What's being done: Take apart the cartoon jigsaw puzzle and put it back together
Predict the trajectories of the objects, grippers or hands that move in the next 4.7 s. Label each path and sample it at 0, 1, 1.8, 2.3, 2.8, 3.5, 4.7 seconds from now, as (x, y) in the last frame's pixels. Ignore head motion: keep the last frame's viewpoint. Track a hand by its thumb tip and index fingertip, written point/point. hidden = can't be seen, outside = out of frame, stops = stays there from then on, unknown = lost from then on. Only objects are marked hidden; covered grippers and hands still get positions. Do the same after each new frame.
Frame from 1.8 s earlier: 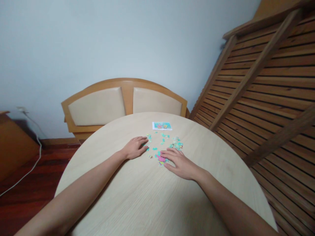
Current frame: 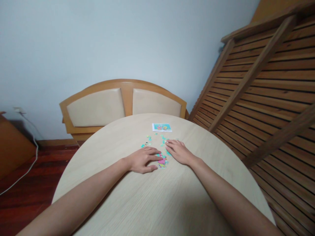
left hand: (157, 169)/(165, 160) (154, 158)/(157, 156) (155, 160)/(159, 160) (146, 149)/(150, 148) (144, 150)/(147, 149) (142, 146)/(145, 147) (160, 175)/(166, 171)
right hand: (166, 148)/(163, 144) (181, 156)/(179, 147) (180, 156)/(175, 155) (185, 152)/(181, 149) (186, 153)/(182, 152) (185, 151)/(180, 151) (177, 158)/(176, 157)

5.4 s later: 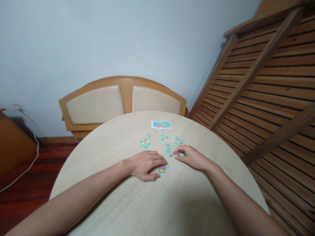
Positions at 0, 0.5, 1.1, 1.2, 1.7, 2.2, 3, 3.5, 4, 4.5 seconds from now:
turquoise puzzle piece with dark spot: (171, 155) (167, 156) (164, 156) (164, 156) (164, 155) (172, 156) stops
right hand: (174, 157)/(173, 155) (167, 154)/(166, 154) (164, 155)/(162, 156) (164, 155)/(162, 156) (164, 155)/(162, 155) (165, 155)/(163, 154) (166, 158)/(165, 156) stops

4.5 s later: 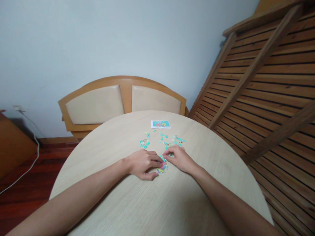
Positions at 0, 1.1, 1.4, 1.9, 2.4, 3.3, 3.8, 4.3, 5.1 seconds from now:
left hand: (157, 175)/(164, 169) (157, 175)/(165, 168) (157, 174)/(165, 167) (158, 173)/(164, 167) (159, 171)/(163, 167) (159, 167)/(161, 164) stops
right hand: (164, 156)/(163, 157) (170, 157)/(170, 155) (167, 154)/(166, 147) (165, 152)/(163, 146) (165, 154)/(161, 150) (165, 158)/(163, 154) (165, 158)/(164, 155) (163, 158)/(164, 156) (169, 150)/(168, 144)

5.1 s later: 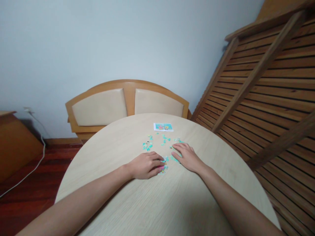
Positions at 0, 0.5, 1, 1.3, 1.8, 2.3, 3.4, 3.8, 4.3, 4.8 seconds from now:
small turquoise patterned puzzle piece: hidden (169, 155) (169, 156) (171, 159) (172, 163) (173, 163) (169, 163) stops
right hand: (172, 153)/(171, 147) (169, 156)/(168, 153) (171, 156)/(170, 156) (171, 159)/(173, 159) (173, 164)/(173, 160) (172, 166)/(175, 161) (170, 166)/(170, 162) stops

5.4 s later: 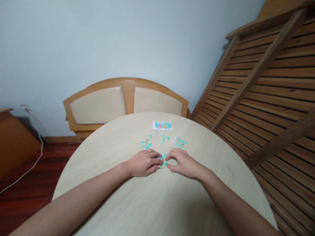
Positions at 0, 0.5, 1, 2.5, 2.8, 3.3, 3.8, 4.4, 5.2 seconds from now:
left hand: (160, 168)/(164, 165) (161, 170)/(165, 164) (161, 170)/(165, 164) (162, 171)/(166, 165) (161, 169)/(164, 165) (160, 169)/(164, 165) (161, 172)/(166, 167) (162, 179)/(168, 171) (162, 178)/(168, 171)
right hand: (167, 166)/(166, 162) (167, 166)/(166, 164) (168, 166)/(167, 167) (172, 148)/(171, 142) (169, 158)/(167, 153) (174, 164)/(170, 159) (170, 161)/(171, 158) (166, 154)/(165, 155) (171, 154)/(168, 155)

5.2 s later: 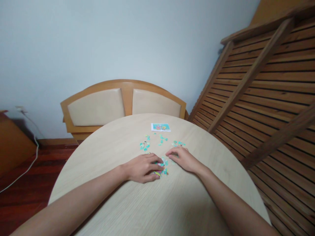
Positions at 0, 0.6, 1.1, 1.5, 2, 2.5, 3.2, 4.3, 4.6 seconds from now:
partly assembled puzzle section with pink character: (160, 168) (161, 169) (159, 162) (158, 161) (158, 161) (157, 160) (158, 161) (160, 166) (160, 166)
small pale turquoise puzzle piece: hidden (172, 162) (170, 163) (168, 167) (165, 167) (162, 165) (162, 165) hidden hidden
left hand: (160, 179)/(165, 172) (160, 179)/(167, 167) (158, 170)/(163, 160) (156, 167)/(161, 158) (156, 167)/(161, 159) (156, 167)/(161, 159) (156, 167)/(162, 159) (156, 171)/(164, 166) (155, 171)/(164, 166)
right hand: (168, 155)/(166, 156) (174, 164)/(173, 161) (171, 165)/(172, 162) (170, 170)/(170, 166) (166, 171)/(165, 166) (162, 168)/(162, 163) (172, 157)/(169, 156) (182, 148)/(177, 144) (179, 148)/(175, 144)

